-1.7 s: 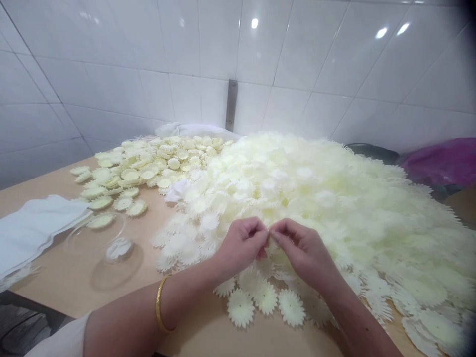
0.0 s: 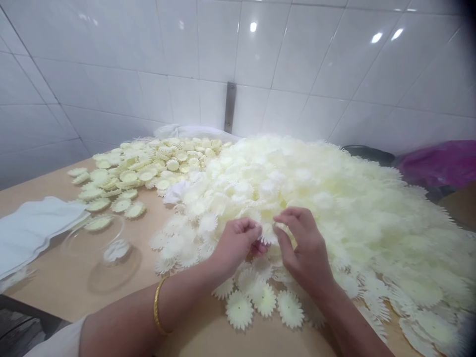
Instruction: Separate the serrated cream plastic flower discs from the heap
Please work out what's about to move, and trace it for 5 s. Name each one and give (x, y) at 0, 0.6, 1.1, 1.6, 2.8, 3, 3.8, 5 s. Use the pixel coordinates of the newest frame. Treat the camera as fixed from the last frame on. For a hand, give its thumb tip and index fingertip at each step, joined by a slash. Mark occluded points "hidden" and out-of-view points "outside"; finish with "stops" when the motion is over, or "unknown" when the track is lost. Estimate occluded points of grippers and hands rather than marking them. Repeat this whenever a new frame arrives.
left hand: (268, 227)/(263, 237) (267, 224)/(267, 242) (270, 226)/(273, 242) (270, 230)/(273, 242) (272, 232)/(274, 239) (273, 232)/(275, 239) (273, 234)/(272, 241) (265, 227)/(263, 236)
right hand: (280, 229)/(273, 224) (274, 235)/(268, 242) (277, 237)/(272, 246) (279, 240)/(272, 248) (275, 230)/(270, 238) (274, 229)/(272, 238) (277, 232)/(272, 242) (280, 229)/(276, 235)

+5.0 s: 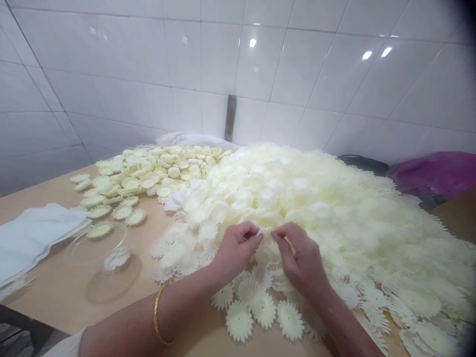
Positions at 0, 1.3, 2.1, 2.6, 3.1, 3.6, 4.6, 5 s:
small stack of serrated cream flower discs: (266, 235) (270, 240) (265, 248) (262, 251) (263, 240) (266, 248) (264, 240) (262, 241)
left hand: (265, 236)/(262, 245) (265, 229)/(266, 238) (267, 230)/(256, 249) (267, 233)/(260, 246) (271, 240)/(270, 231) (271, 235)/(258, 252) (274, 238)/(257, 256) (273, 239)/(251, 253)
right hand: (280, 237)/(275, 244) (281, 241)/(278, 252) (270, 238)/(260, 240) (277, 232)/(277, 246) (271, 238)/(274, 251) (273, 234)/(274, 247) (276, 239)/(274, 238) (277, 243)/(277, 248)

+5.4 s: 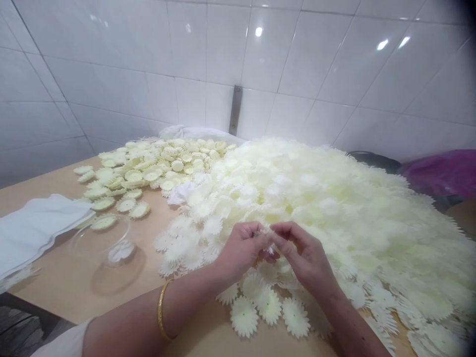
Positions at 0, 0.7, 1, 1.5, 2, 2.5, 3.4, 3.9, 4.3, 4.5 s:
small stack of serrated cream flower discs: (269, 240) (266, 239) (268, 240) (265, 240) (266, 240) (267, 240) (273, 241) (277, 237) (270, 233) (260, 225)
left hand: (281, 234)/(272, 245) (285, 242)/(273, 249) (282, 244)/(275, 250) (279, 246)/(273, 252) (278, 247)/(274, 252) (276, 248)/(274, 252) (275, 236)/(270, 241) (278, 233)/(276, 239) (266, 231)/(263, 238) (258, 222)/(257, 230)
right hand: (276, 236)/(273, 232) (278, 240)/(270, 241) (278, 239)/(270, 242) (276, 241)/(270, 242) (277, 241)/(268, 240) (278, 241)/(267, 241) (301, 228)/(295, 233) (287, 237)/(280, 239) (312, 225)/(307, 230) (342, 217)/(338, 220)

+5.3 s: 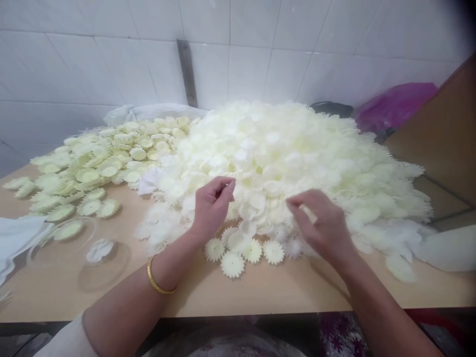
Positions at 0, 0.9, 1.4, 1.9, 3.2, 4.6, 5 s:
thick stack of serrated cream flower discs: hidden (278, 253) (255, 225) (235, 201) (239, 195) (248, 194) (241, 196)
left hand: (234, 186)/(240, 186) (247, 196)/(251, 204) (248, 191)/(255, 187) (247, 196)/(246, 201) (237, 186)/(239, 197) (250, 198)/(247, 207) (247, 195)/(236, 208)
right hand: (295, 207)/(289, 209) (291, 266)/(285, 267) (246, 206)/(240, 208) (242, 189)/(237, 192) (244, 189)/(249, 202) (250, 182)/(260, 199) (245, 188)/(250, 201)

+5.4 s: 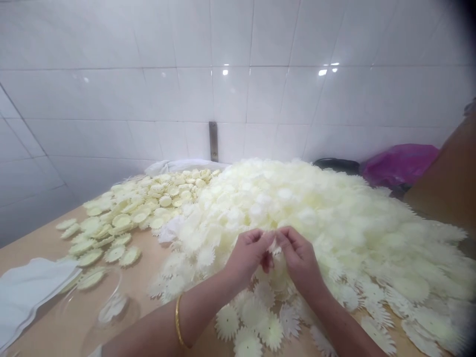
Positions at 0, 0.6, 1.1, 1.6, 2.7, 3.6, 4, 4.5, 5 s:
left hand: (276, 234)/(268, 249) (269, 234)/(275, 244) (273, 238)/(277, 245) (264, 231)/(269, 241) (274, 241)/(277, 236) (265, 232)/(272, 236) (268, 238)/(263, 232) (260, 237)/(261, 234) (266, 239)/(272, 249)
right hand: (278, 233)/(277, 245) (273, 242)/(265, 237) (278, 243)/(270, 249) (274, 241)/(270, 245) (273, 244)/(271, 253) (275, 240)/(277, 248) (277, 236)/(277, 245) (275, 238)/(278, 249) (274, 241)/(275, 250)

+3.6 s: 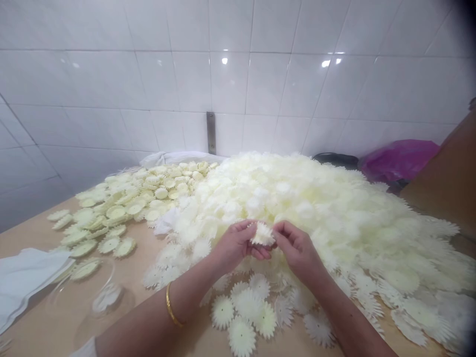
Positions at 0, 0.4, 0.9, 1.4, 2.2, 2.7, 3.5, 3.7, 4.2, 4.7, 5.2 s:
left hand: (262, 225)/(268, 229) (264, 230)/(259, 225) (257, 229)/(257, 227) (262, 232)/(268, 241) (263, 234)/(254, 244) (269, 237)/(264, 243) (259, 227)/(251, 239) (259, 226)/(246, 240) (264, 232)/(257, 247) (268, 237)/(263, 246) (262, 237)/(256, 239)
right hand: (272, 232)/(273, 241) (273, 229)/(274, 238) (272, 231)/(274, 242) (270, 234)/(271, 243) (268, 233)/(271, 230) (272, 229)/(274, 239) (315, 214)/(316, 213) (288, 223)/(291, 233) (263, 242)/(262, 237) (274, 228)/(278, 239) (275, 231)/(273, 233)

